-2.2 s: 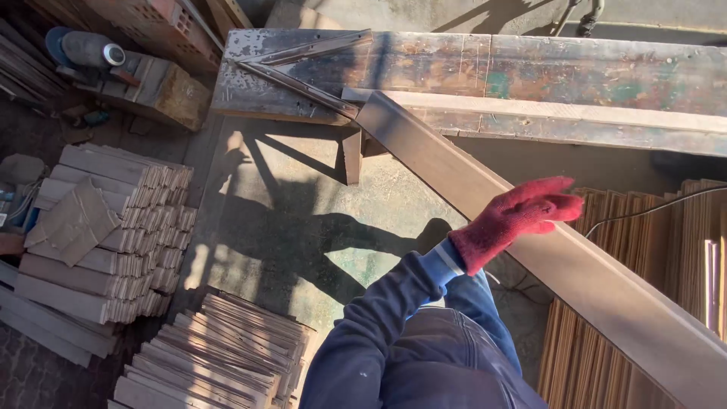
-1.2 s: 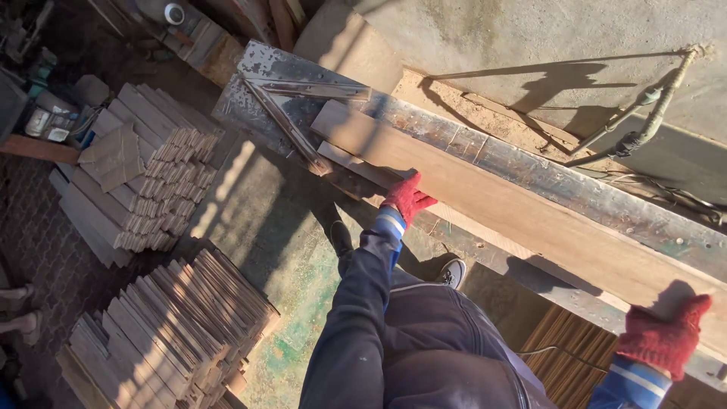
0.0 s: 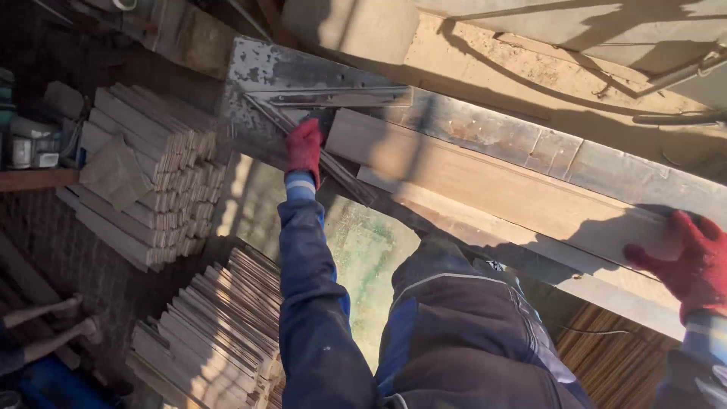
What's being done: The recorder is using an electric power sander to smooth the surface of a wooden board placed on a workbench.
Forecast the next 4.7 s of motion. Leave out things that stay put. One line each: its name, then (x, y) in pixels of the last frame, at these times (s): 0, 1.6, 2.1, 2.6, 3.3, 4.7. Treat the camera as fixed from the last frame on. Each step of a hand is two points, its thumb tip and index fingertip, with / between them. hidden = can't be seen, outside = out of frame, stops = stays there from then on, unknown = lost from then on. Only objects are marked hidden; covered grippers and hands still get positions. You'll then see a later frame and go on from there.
long light wooden board: (545, 207) (629, 279) stops
right hand: (631, 256)/(662, 217) outside outside outside outside outside

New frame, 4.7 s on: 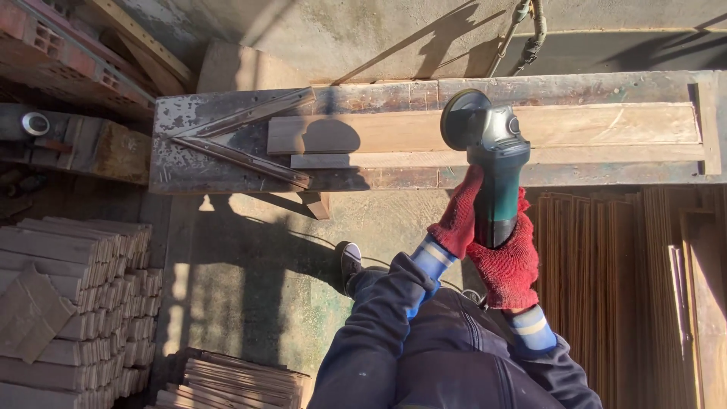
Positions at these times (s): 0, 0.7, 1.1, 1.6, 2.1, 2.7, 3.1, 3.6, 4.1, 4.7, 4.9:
teal electric disc sander: (498, 168) (334, 118) (302, 113) (302, 112) (281, 111) (266, 108) (273, 107) (267, 103) (280, 100) (317, 97) (362, 100)
left hand: (487, 160)/(502, 162) (395, 171)/(387, 158) (364, 157)/(357, 149) (360, 162)/(355, 150) (343, 157)/(340, 152) (323, 150)/(321, 150) (333, 151)/(330, 148) (328, 146)/(325, 145) (340, 149)/(336, 143) (367, 149)/(361, 142) (408, 159)/(401, 147)
right hand: (473, 235)/(510, 211) (347, 193)/(370, 173) (329, 192)/(347, 175) (322, 186)/(344, 173) (303, 180)/(331, 166) (290, 183)/(320, 162) (290, 179)/(320, 165) (285, 177)/(318, 160) (292, 171)/(323, 157) (327, 173)/(348, 158) (358, 167)/(384, 158)

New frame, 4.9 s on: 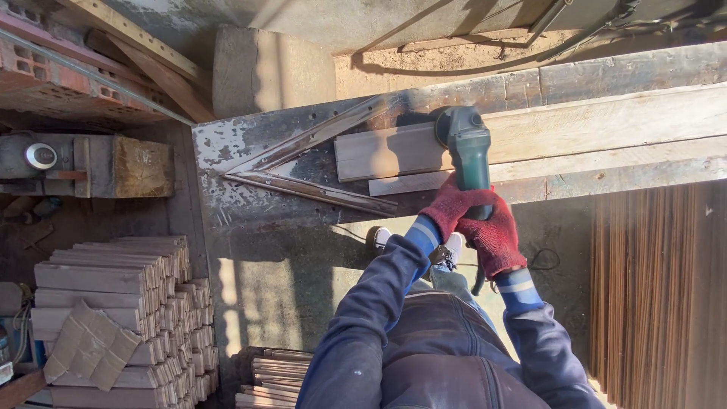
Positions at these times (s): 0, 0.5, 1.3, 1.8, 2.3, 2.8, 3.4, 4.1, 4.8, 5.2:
teal electric disc sander: (469, 157) (492, 163) (360, 173) (449, 166) (575, 156) (491, 157) (376, 174) (467, 160) (482, 168) (395, 184)
left hand: (503, 195)/(480, 172) (521, 206)/(501, 183) (397, 196)/(382, 183) (484, 200)/(464, 181) (593, 201)/(567, 178) (521, 195)/(499, 172) (415, 199)/(395, 183) (502, 202)/(472, 178) (509, 216)/(490, 191) (425, 235)/(415, 212)
right hand: (452, 220)/(474, 198) (470, 229)/(486, 211) (354, 241)/(380, 210) (437, 229)/(455, 209) (544, 216)/(564, 199) (482, 224)/(490, 205) (363, 242)/(389, 212) (453, 228)/(463, 215) (468, 235)/(480, 222) (398, 258)/(412, 225)

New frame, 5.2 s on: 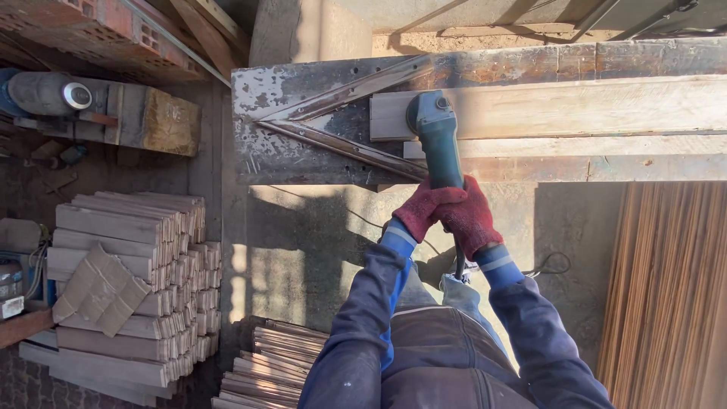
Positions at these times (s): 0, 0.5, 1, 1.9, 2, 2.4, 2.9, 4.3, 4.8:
teal electric disc sander: (438, 141) (409, 159) (488, 153) (412, 132) (417, 134) (403, 142) (397, 146) (482, 128) (632, 116)
left hand: (466, 193)/(454, 174) (445, 202)/(432, 187) (504, 210)/(495, 188) (440, 183)/(430, 166) (445, 185)/(434, 169) (439, 192)/(429, 177) (437, 196)/(425, 181) (517, 177)/(499, 159) (639, 177)/(615, 153)
right hand: (432, 217)/(448, 188) (413, 223)/(430, 190) (475, 220)/(486, 202) (412, 202)/(423, 180) (413, 206)/(426, 184) (408, 210)/(421, 182) (404, 215)/(416, 185) (485, 191)/(493, 172) (608, 179)/(620, 167)

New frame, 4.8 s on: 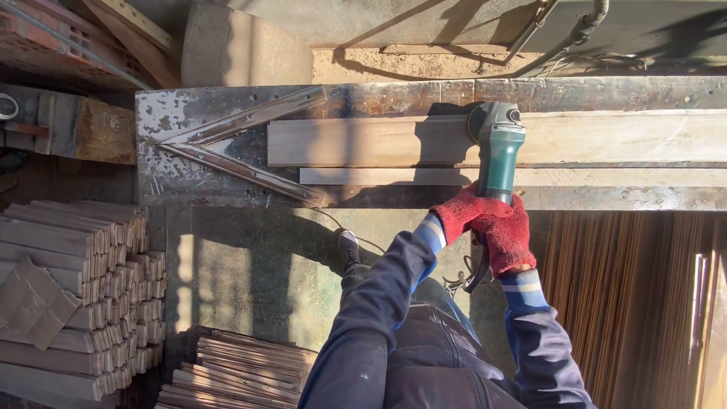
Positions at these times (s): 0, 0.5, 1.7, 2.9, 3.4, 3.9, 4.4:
teal electric disc sander: (500, 151) (447, 155) (360, 161) (348, 176) (290, 187) (402, 174) (477, 169)
left hand: (506, 209)/(496, 182) (461, 211)/(456, 187) (383, 210)/(379, 194) (378, 231)/(373, 207) (325, 234)/(322, 216) (421, 232)/(416, 210) (481, 224)/(478, 202)
right hand: (474, 212)/(491, 199) (420, 218)/(441, 204) (349, 227)/(371, 204) (337, 248)/(360, 220) (288, 255)/(309, 219) (389, 244)/(410, 218) (444, 232)/(468, 213)

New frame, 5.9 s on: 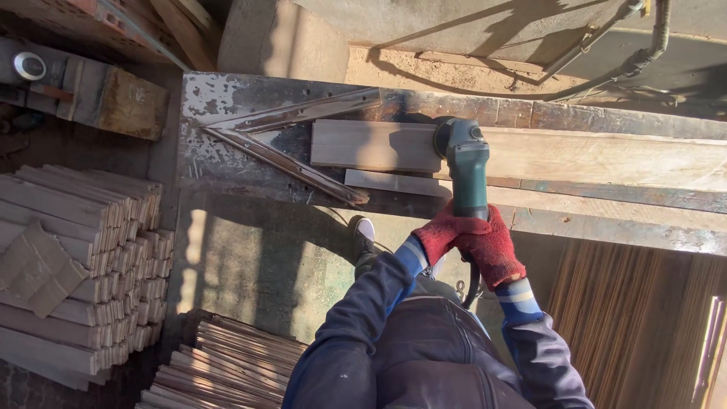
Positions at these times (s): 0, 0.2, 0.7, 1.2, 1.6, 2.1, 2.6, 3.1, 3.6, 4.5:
teal electric disc sander: (468, 167) (413, 163) (341, 161) (385, 154) (333, 153) (341, 153) (393, 154) (440, 152) (503, 163) (346, 152)
left hand: (491, 228)/(478, 198) (442, 220)/(432, 194) (380, 208)/(372, 190) (420, 207)/(408, 189) (378, 197)/(369, 187) (379, 200)/(374, 189) (425, 211)/(416, 189) (469, 210)/(456, 190) (522, 219)/(511, 197) (379, 206)/(374, 186)
right hand: (457, 240)/(463, 218) (413, 231)/(427, 204) (342, 230)/(361, 196) (379, 227)/(394, 193) (335, 216)/(351, 178) (343, 217)/(362, 185) (381, 226)/(404, 198) (427, 218)/(446, 194) (473, 223)/(498, 212) (338, 219)/(362, 191)

